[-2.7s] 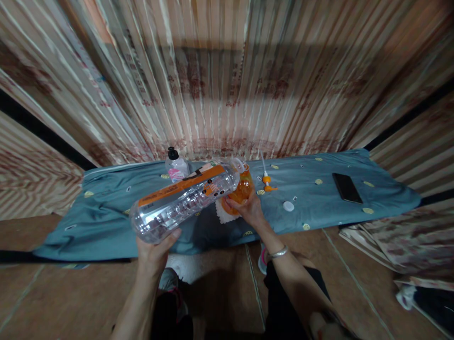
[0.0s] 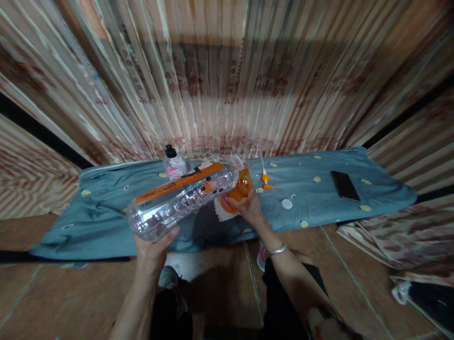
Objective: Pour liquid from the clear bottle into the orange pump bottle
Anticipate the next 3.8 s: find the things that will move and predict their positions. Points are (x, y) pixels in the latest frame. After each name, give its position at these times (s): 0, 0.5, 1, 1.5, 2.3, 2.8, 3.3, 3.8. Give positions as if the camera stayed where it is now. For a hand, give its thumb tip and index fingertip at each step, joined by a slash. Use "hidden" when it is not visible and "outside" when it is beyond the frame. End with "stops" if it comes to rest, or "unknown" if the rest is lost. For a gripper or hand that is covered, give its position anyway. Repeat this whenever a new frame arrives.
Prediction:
left hand: (177, 225)/(161, 212) (177, 225)/(161, 212) (178, 226)/(157, 205) (177, 226)/(155, 204) (178, 225)/(155, 202) (178, 225)/(158, 204) (179, 225)/(158, 204) (182, 227)/(162, 205)

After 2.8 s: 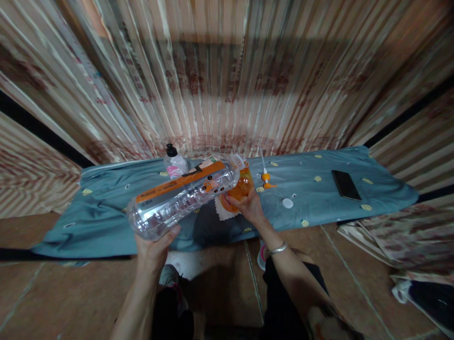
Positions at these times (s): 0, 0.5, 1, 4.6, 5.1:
clear plastic bottle with orange label: (184, 197) (184, 197) (188, 200) (192, 202) (190, 203)

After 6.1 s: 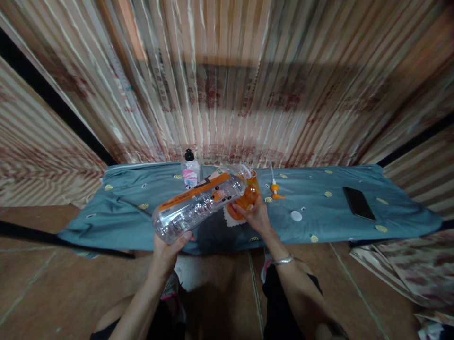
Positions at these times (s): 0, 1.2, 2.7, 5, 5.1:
clear plastic bottle with orange label: (200, 205) (198, 196) (198, 193) hidden hidden
left hand: (191, 228)/(182, 216) (191, 220)/(176, 211) (182, 209)/(179, 192) unknown

